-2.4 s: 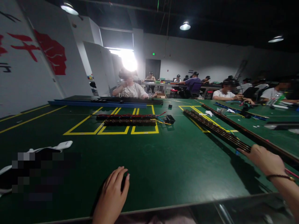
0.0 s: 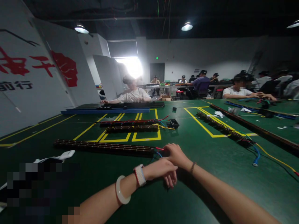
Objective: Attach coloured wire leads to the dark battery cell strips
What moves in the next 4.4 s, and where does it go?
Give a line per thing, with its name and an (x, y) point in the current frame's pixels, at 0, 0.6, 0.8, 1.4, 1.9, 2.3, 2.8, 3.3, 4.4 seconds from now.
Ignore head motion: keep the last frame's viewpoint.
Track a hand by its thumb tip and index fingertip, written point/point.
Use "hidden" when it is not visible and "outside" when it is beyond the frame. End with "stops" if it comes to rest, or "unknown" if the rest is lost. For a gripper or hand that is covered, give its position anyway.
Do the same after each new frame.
left hand: (181, 165)/(177, 180) (163, 152)/(172, 161) (162, 152)/(168, 156) (160, 151)/(162, 156) (161, 154)/(163, 157) (161, 152)/(165, 157) (160, 152)/(163, 158) (162, 153)/(164, 161) (161, 149)/(167, 155)
right hand: (162, 159)/(164, 152) (164, 154)/(165, 157) (163, 157)/(163, 157) (162, 161)/(161, 158) (164, 165)/(170, 161) (166, 154)/(172, 155) (165, 147)/(171, 149) (166, 150)/(171, 150) (164, 157)/(166, 152)

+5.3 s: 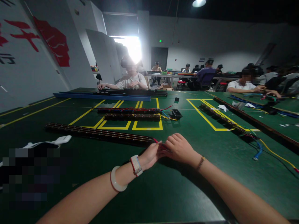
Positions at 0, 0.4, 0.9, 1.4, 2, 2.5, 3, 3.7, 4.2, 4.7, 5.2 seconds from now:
left hand: (163, 142)/(165, 146) (163, 142)/(167, 147) (162, 142)/(166, 149) (162, 142)/(167, 146) (164, 145)/(163, 157) (162, 140)/(166, 143) (163, 141)/(165, 143) (163, 141)/(163, 146) (161, 141)/(165, 148) (160, 141)/(164, 144) (160, 141)/(161, 149)
right hand: (163, 152)/(167, 148) (165, 147)/(172, 150) (166, 137)/(173, 141) (169, 140)/(174, 143) (167, 141)/(170, 139) (163, 150)/(165, 140) (166, 144)/(166, 145) (163, 154)/(166, 151) (167, 139)/(173, 142) (167, 137)/(171, 139) (166, 139)/(168, 136)

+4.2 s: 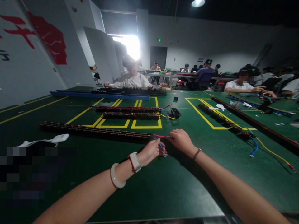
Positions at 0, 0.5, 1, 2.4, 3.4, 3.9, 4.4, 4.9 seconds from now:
left hand: (160, 139)/(164, 146) (159, 139)/(163, 142) (159, 139)/(160, 147) (161, 140)/(161, 143) (158, 138)/(163, 145) (158, 137)/(163, 141) (157, 138)/(159, 146) (161, 138)/(159, 152)
right hand: (166, 137)/(172, 140) (165, 136)/(170, 138) (165, 137)/(167, 134) (163, 150)/(163, 148) (165, 136)/(170, 139) stops

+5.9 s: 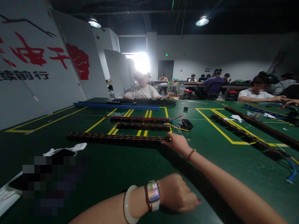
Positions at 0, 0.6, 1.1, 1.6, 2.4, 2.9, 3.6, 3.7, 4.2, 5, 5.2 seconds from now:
long dark strip with red and blue leads: (119, 138) (148, 130) (142, 127) (145, 128) stops
short dark strip with yellow and blue leads: (244, 134) (244, 134) (244, 134) (237, 130) (241, 131) (244, 116) (136, 143) (130, 144) (130, 145) stops
left hand: (198, 207)/(186, 201) (199, 208)/(187, 202) (199, 207)/(187, 201) (198, 205)/(188, 202) (198, 204)/(188, 201) (200, 206)/(189, 202) (202, 214)/(189, 207) (202, 214)/(189, 206) (202, 213)/(189, 206) (187, 172)/(182, 182) (185, 164)/(183, 177)
right hand: (163, 143)/(168, 140) (189, 134)/(192, 131) (182, 130)/(185, 127) (239, 136)/(247, 133) (255, 142)/(265, 146) (268, 130)/(278, 125) (161, 151)/(163, 143) (155, 153)/(157, 146) (171, 141)/(171, 139) (173, 164)/(176, 156) (176, 161)/(177, 162)

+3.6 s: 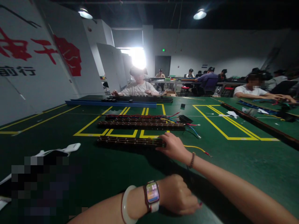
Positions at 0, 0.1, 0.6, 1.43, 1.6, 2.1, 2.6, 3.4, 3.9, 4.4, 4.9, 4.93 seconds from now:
short dark strip with yellow and blue leads: (131, 142) (125, 144) (125, 146) (127, 147) (128, 147) (130, 147) (131, 148) (127, 148) stops
left hand: (199, 210)/(186, 203) (199, 210)/(186, 203) (199, 210)/(186, 203) (185, 169)/(179, 180) (182, 162)/(180, 174) (182, 160)/(182, 172) (177, 154)/(183, 168) (172, 153)/(173, 155) (174, 155)/(176, 156) stops
right hand: (158, 149)/(160, 141) (152, 152)/(154, 144) (168, 139)/(168, 137) (170, 161)/(173, 153) (173, 158)/(174, 159) (174, 158)/(174, 157) (176, 155)/(176, 156) (173, 163)/(169, 157) (177, 162)/(182, 161) (179, 156)/(184, 158) (178, 147)/(183, 148) (178, 147)/(183, 148)

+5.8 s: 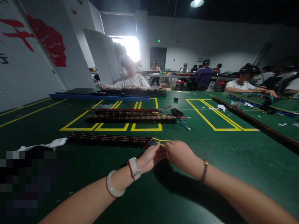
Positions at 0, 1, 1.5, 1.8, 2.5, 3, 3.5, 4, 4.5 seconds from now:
left hand: (161, 143)/(165, 146) (162, 145)/(165, 144) (162, 146)/(166, 148) (162, 146)/(163, 153) (158, 149)/(151, 158) (145, 138)/(146, 139) (161, 149)/(159, 146) (162, 150)/(158, 157) (159, 144)/(164, 147)
right hand: (168, 151)/(167, 151) (129, 138)/(130, 137) (165, 140)/(164, 138) (166, 141)/(166, 141) (165, 142)/(165, 142) (165, 142)/(165, 142) (165, 141)/(165, 142) (161, 151)/(161, 147) (163, 150)/(159, 148)

